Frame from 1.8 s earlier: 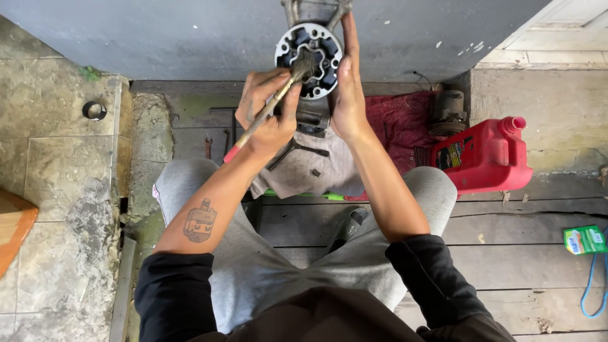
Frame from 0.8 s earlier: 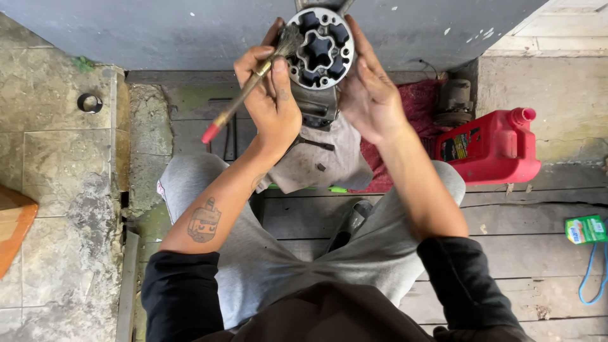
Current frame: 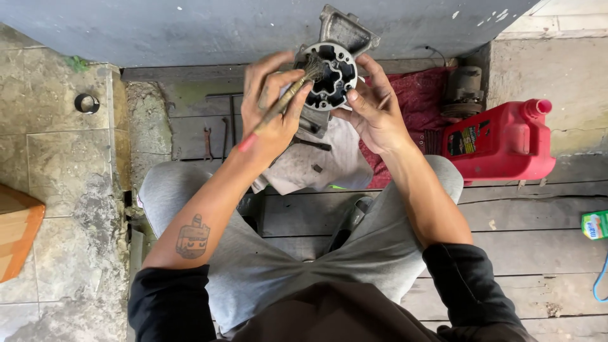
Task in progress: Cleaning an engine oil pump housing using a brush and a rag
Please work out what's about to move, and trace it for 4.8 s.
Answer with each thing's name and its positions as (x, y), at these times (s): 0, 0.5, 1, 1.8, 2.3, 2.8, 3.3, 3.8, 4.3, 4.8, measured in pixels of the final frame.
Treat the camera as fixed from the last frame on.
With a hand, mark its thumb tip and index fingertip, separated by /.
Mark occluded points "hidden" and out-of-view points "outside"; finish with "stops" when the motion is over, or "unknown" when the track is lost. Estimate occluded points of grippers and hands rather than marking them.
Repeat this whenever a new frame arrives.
metal oil pump housing: (328, 77) (321, 83) (325, 76) (337, 69) (338, 68) (316, 86) (321, 80) (326, 77) (331, 73) (317, 80)
red-tipped wooden brush: (279, 105) (297, 99) (320, 124) (316, 113) (311, 113) (312, 104) (315, 100) (312, 119) (325, 120) (332, 131)
left hand: (312, 84)/(300, 75) (322, 99)/(324, 91) (331, 113)/(339, 94) (321, 103)/(330, 91) (323, 102)/(327, 94) (335, 92)/(338, 73) (321, 86)/(321, 89) (323, 107)/(330, 99) (326, 113)/(336, 104) (335, 103)/(342, 102)
right hand: (351, 98)/(359, 58) (343, 102)/(349, 63) (346, 96)/(355, 60) (355, 89)/(370, 55) (357, 91)/(373, 48) (326, 116)/(337, 74) (333, 106)/(348, 68) (347, 98)/(362, 62) (351, 98)/(369, 62) (336, 105)/(351, 67)

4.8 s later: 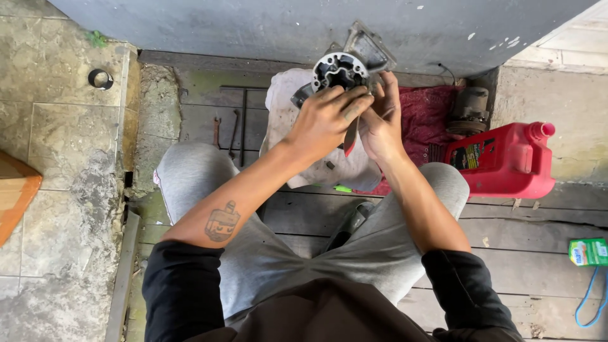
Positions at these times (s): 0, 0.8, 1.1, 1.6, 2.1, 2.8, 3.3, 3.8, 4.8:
metal oil pump housing: (342, 78) (341, 90) (341, 94) (342, 87) (339, 84) (340, 83) (335, 88) stops
red-tipped wooden brush: (353, 128) (311, 88) (323, 99) (314, 98) (294, 74) (270, 67) (269, 74) (267, 63) (267, 57)
left hand: (360, 101)/(367, 101) (333, 56)/(331, 56) (338, 67)/(344, 68) (349, 84)/(346, 78) (308, 72)/(310, 65) (293, 58)/(286, 57) (298, 64)/(290, 62) (309, 71)/(296, 64) (312, 71)/(298, 64)
right hand: (357, 104)/(377, 68) (353, 111)/(370, 75) (350, 114)/(367, 76) (351, 111)/(368, 74) (357, 106)/(373, 71) (359, 107)/(376, 68) (354, 110)/(367, 75) stops

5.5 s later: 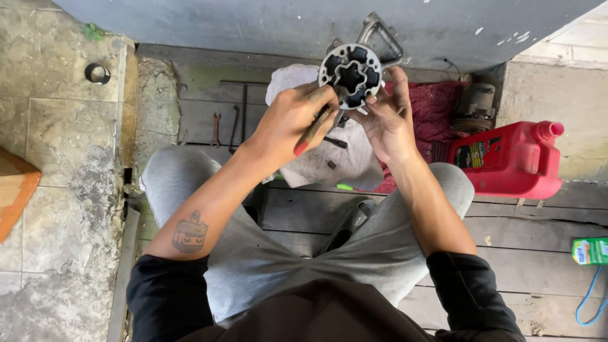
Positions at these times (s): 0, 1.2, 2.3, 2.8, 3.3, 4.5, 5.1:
metal oil pump housing: (350, 76) (353, 69) (356, 74) (362, 80) (341, 93) (342, 94) (348, 90)
red-tipped wooden brush: (319, 122) (330, 145) (342, 152) (310, 121) (319, 122) (315, 120) (324, 136)
left hand: (334, 110)/(330, 113) (356, 109)/(363, 116) (360, 117)/(367, 125) (347, 92)/(335, 94) (357, 108)/(355, 100) (349, 117)/(347, 108) (334, 107)/(338, 103)
right hand: (370, 99)/(385, 65) (388, 87)/(391, 63) (390, 91)/(393, 68) (366, 117)/(384, 60) (338, 136)/(361, 73) (340, 137)/(358, 73) (351, 132)/(376, 65)

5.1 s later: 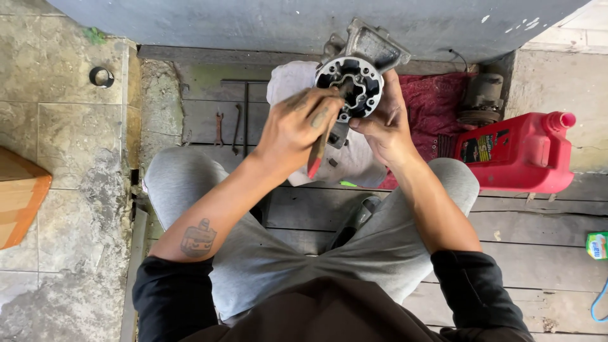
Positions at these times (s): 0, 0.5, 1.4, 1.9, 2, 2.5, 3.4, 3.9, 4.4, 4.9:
metal oil pump housing: (349, 88) (343, 92) (346, 84) (347, 82) (345, 83) (355, 80) (345, 88) (355, 83) (356, 82) (360, 81)
red-tipped wooden brush: (324, 135) (312, 119) (326, 127) (329, 129) (324, 131) (333, 130) (332, 123) (319, 119) (316, 126) (312, 128)
left hand: (333, 106)/(336, 102) (336, 107)/(339, 106) (345, 127)/(343, 119) (340, 119)/(343, 117) (344, 114)/(349, 115) (358, 117)/(362, 117) (336, 109)/(339, 103) (334, 112)/(328, 109) (336, 119)/(334, 114) (338, 123)/(338, 115)
right hand: (352, 130)/(376, 63) (340, 130)/(365, 71) (384, 90)/(379, 74) (375, 96)/(382, 73) (375, 98)/(379, 73) (382, 96)/(390, 68) (372, 98)/(372, 65) (388, 87)/(387, 56) (389, 91)/(389, 56) (390, 92)/(394, 56)

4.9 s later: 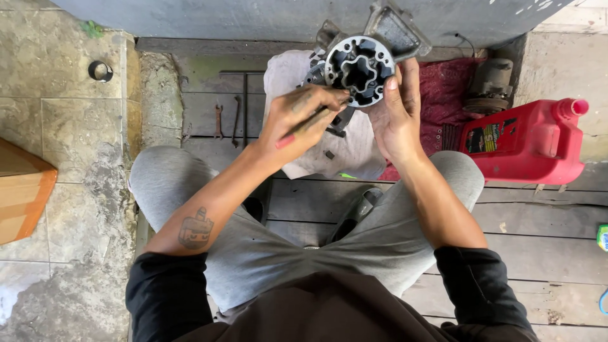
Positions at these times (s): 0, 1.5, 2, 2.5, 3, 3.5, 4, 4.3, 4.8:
metal oil pump housing: (359, 71) (342, 84) (338, 89) (338, 88) (333, 95) (331, 90) (353, 86) (369, 77) (362, 82)
red-tipped wooden brush: (310, 122) (295, 95) (291, 105) (298, 109) (249, 50) (214, 51) (216, 59) (261, 61) (291, 90)
left hand: (337, 116)/(337, 107) (315, 94)/(309, 88) (318, 87)/(316, 79) (324, 94)/(320, 88) (286, 71)/(268, 54) (235, 59)/(236, 39) (259, 86)/(248, 58) (277, 100)/(272, 90) (294, 117)/(282, 104)
right hand: (391, 83)/(395, 45) (367, 94)/(362, 70) (358, 95)/(353, 67) (356, 96)/(355, 63) (363, 96)/(359, 62) (364, 92)/(363, 61) (386, 82)/(378, 51) (400, 76)/(397, 43) (397, 76)/(386, 44)

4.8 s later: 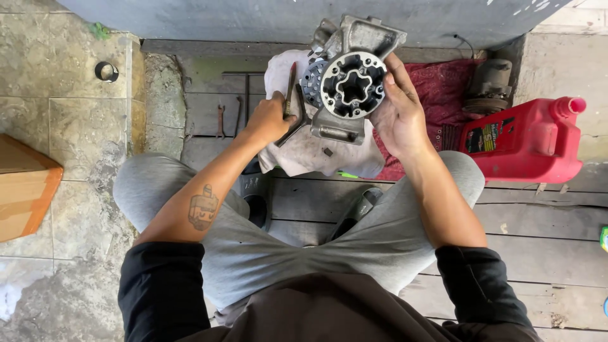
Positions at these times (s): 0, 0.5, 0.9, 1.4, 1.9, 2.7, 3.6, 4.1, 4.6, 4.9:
metal oil pump housing: (353, 85) (341, 94) (335, 99) (327, 113) (333, 109) (336, 109) (323, 107) (328, 106) stops
left hand: (293, 118)/(281, 106) (321, 117)/(315, 93) (305, 96)/(314, 102) (295, 92)/(288, 131) (310, 120)/(315, 93) (321, 125)/(319, 92) (299, 113)/(309, 94) (307, 119)/(306, 87) (314, 123)/(315, 91) (310, 123)/(310, 91)
right hand: (387, 79)/(378, 47) (372, 86)/(362, 62) (367, 91)/(356, 69) (357, 100)/(345, 83) (359, 95)/(349, 78) (345, 85)/(337, 86) (343, 127)/(342, 79) (327, 142)/(338, 77) (318, 131)/(337, 86) (331, 124)/(337, 83)

